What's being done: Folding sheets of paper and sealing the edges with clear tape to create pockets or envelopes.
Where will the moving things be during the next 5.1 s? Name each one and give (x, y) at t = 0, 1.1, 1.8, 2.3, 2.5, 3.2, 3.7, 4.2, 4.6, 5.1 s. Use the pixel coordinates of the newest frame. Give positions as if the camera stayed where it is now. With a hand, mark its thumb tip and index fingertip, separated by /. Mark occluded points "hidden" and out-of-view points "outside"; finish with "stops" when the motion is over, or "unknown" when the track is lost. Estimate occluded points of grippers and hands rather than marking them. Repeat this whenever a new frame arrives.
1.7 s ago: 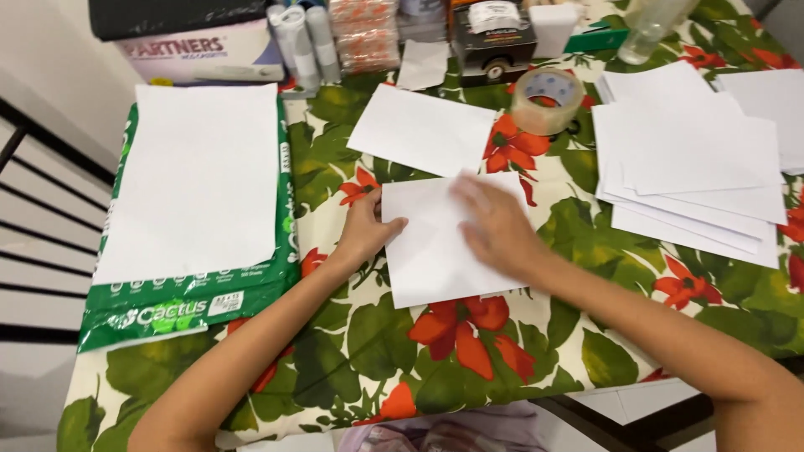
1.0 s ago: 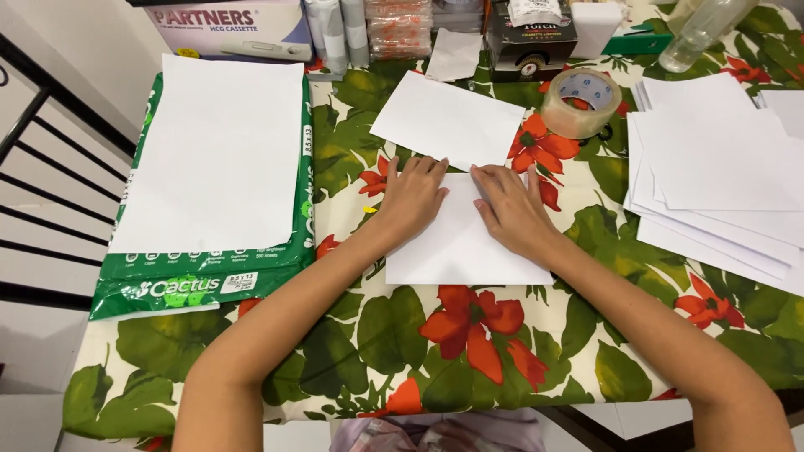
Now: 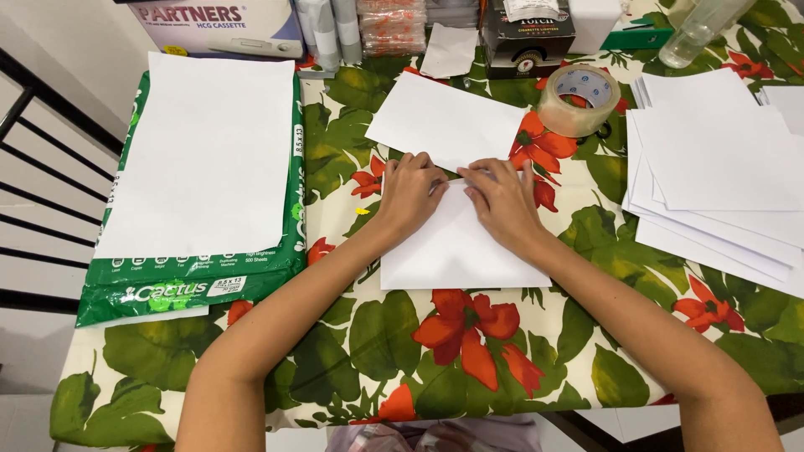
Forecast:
left hand: (442, 187)/(443, 183) (439, 209)/(451, 194) (441, 210)/(449, 196) (439, 211)/(449, 199) (441, 212)/(450, 198) (459, 211)/(453, 202) (433, 209)/(423, 205) (410, 213)/(399, 209) (461, 233)/(422, 188) (424, 225)/(384, 182)
right hand: (469, 189)/(460, 174) (473, 201)/(464, 197) (490, 217)/(467, 182) (543, 217)/(529, 178) (541, 213)/(527, 175) (489, 234)/(466, 189) stops

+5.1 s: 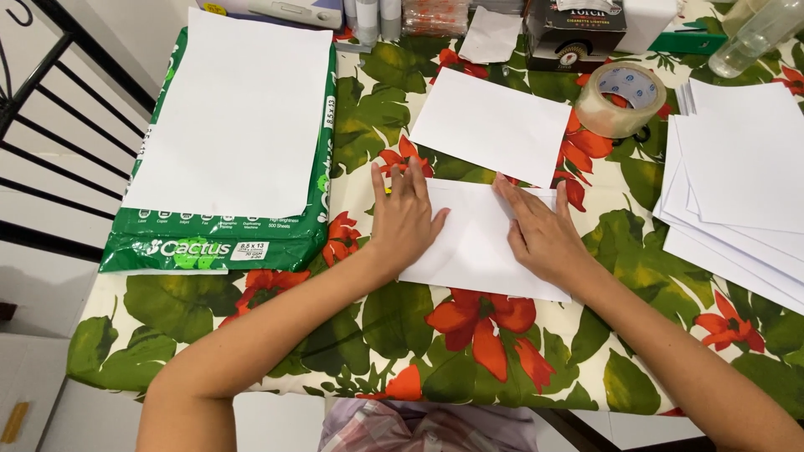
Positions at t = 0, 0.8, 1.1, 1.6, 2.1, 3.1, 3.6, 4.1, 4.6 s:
folded white paper with narrow flap: (484, 240) (484, 236) (486, 237) (488, 235) (490, 241) (510, 242) (512, 238) (506, 222) (514, 183)
folded white paper envelope: (490, 127) (490, 127) (490, 127) (490, 127) (490, 127) (490, 127) (490, 127) (490, 127) (487, 110)
large white paper sheet: (239, 116) (239, 116) (239, 116) (239, 116) (239, 116) (239, 116) (239, 116) (237, 117) (285, 146)
left hand: (448, 210)/(412, 162) (381, 188)/(378, 187) (372, 112)/(374, 118) (324, 40)/(327, 34) (345, 42)/(347, 25) (472, 251)/(440, 195) (408, 195)/(402, 198) (338, 184)/(291, 138) (331, 201)/(322, 189)
right hand: (514, 225)/(497, 180) (512, 222)/(494, 177) (513, 221)/(492, 179) (513, 219)/(497, 176) (517, 224)/(491, 184) (534, 217)/(508, 176) (563, 184)/(551, 170) (560, 175)/(560, 160) (542, 138)/(546, 126)

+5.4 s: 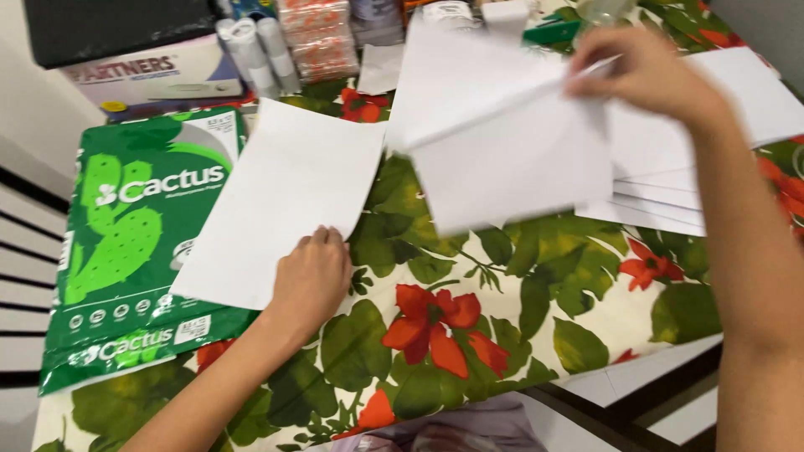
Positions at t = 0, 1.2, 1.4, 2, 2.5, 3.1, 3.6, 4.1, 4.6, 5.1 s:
folded white paper with narrow flap: (513, 157) (586, 129) (486, 200) (450, 232) (448, 233) (450, 231) (440, 233) stops
folded white paper envelope: (465, 75) (596, 102) (617, 106) stops
large white paper sheet: (286, 203) (389, 218) (375, 219) (394, 210) stops
roll of clear tape: (484, 97) (484, 97) (484, 97) (484, 97) (484, 97) (484, 97) (495, 96) (413, 149) (406, 168) (407, 170)
left hand: (343, 247)/(333, 250) (401, 277)/(387, 227) (390, 266)/(363, 213) (381, 261)/(368, 218) (440, 214)/(411, 191) (387, 252)/(351, 227) (386, 250)/(351, 210) (381, 180)/(356, 126) (401, 163)/(397, 138) (387, 145)/(391, 145)
right hand: (568, 93)/(573, 80) (621, 35)/(635, 25) (495, 125)/(489, 97) (434, 199)/(420, 183) (438, 206)/(419, 194) (433, 204)/(418, 193) (503, 127)/(496, 98) (432, 200)/(445, 166) (428, 214)/(435, 188) (427, 213)/(437, 192)

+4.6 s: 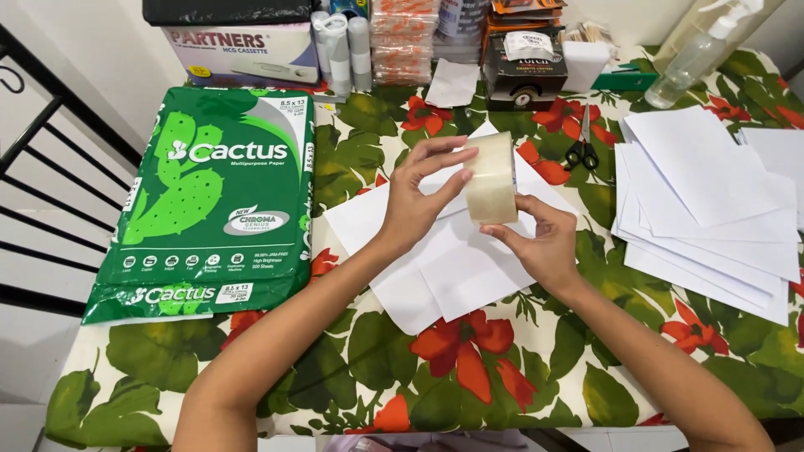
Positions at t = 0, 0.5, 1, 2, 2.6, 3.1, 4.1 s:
roll of clear tape: (491, 178) (490, 180) (519, 177) (500, 203) (490, 200) (487, 205) (498, 205)
black-handled scissors: (583, 142) (583, 142) (583, 142) (583, 142) (578, 131) (580, 146) (564, 162)
left hand: (472, 174)/(474, 149) (460, 154)/(463, 154) (496, 157)/(495, 158) (500, 151)/(500, 150) (485, 157)/(500, 146) (481, 157)/(498, 141) (483, 158)/(500, 149)
right hand: (481, 229)/(495, 205) (481, 228)/(495, 209) (485, 215)/(504, 195) (528, 187)/(521, 183) (584, 157)/(588, 155) (599, 166)/(602, 159) (599, 191)/(563, 151)

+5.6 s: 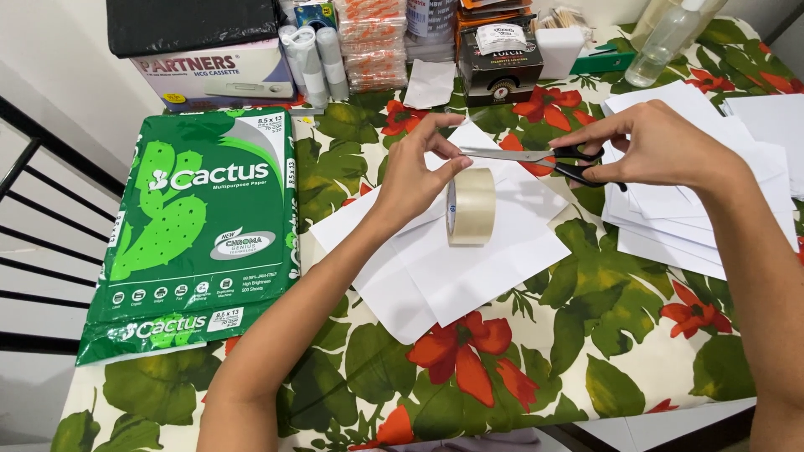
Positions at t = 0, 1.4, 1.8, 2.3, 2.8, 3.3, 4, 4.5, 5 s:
black-handled scissors: (543, 158) (543, 165) (544, 166) (553, 157) (533, 171) (541, 171) (560, 133) (538, 159) (513, 141)
cut strip of clear tape: hidden (464, 103) (455, 99) (454, 90) (451, 88) (450, 88) (438, 99) (436, 99) (426, 103)
cut strip of clear tape: hidden hidden hidden hidden hidden (478, 126) (451, 118) (442, 118) hidden
left hand: (470, 160)/(462, 122) (465, 152)/(451, 107) (462, 153)/(447, 105) (464, 164)/(443, 99) (466, 162)/(443, 97) (465, 161)/(441, 96) (478, 191)/(431, 111) (475, 197)/(426, 115) (473, 185)/(416, 115)
right hand: (585, 176)/(553, 146) (582, 179)/(548, 153) (582, 178)/(549, 155) (596, 175)/(555, 148) (581, 187)/(540, 158) (578, 185)/(545, 161) (584, 162)/(569, 131) (554, 177)/(562, 162) (516, 191)/(508, 185)

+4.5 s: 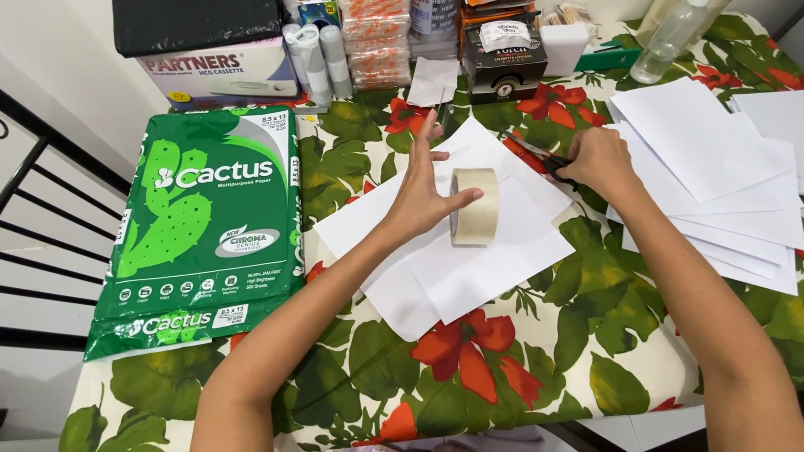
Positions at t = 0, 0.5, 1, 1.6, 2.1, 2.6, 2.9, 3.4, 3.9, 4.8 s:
folded white paper with narrow flap: (487, 251) (487, 251) (487, 251) (487, 251) (478, 250) (471, 221) (461, 220) (466, 220) (467, 216) (463, 227)
roll of clear tape: (474, 206) (474, 204) (535, 143) (559, 137) stops
black-handled scissors: (543, 157) (518, 139) stops
cut strip of clear tape: (441, 97) (431, 101) (394, 116) (398, 135) hidden hidden hidden hidden hidden hidden
cut strip of clear tape: (447, 116) hidden hidden (443, 182) (477, 215) (450, 204) (446, 218) (424, 247) (417, 245) hidden
left hand: (480, 195)/(432, 113) (479, 183)/(421, 113) (407, 160)/(387, 125) (415, 188)/(392, 145) (406, 253)/(385, 179) (405, 280)/(385, 204) (406, 256)/(388, 184) (409, 273)/(401, 192) (406, 276)/(407, 197) (425, 272)/(404, 199)
right hand: (560, 175)/(568, 160) (522, 189)/(513, 183) (546, 176)/(534, 150) (457, 191)/(461, 181) (485, 202)/(484, 203) (449, 200)/(452, 196) (444, 213)/(445, 215) (424, 242)/(427, 249) (418, 246)/(420, 252) (438, 169)/(456, 115)

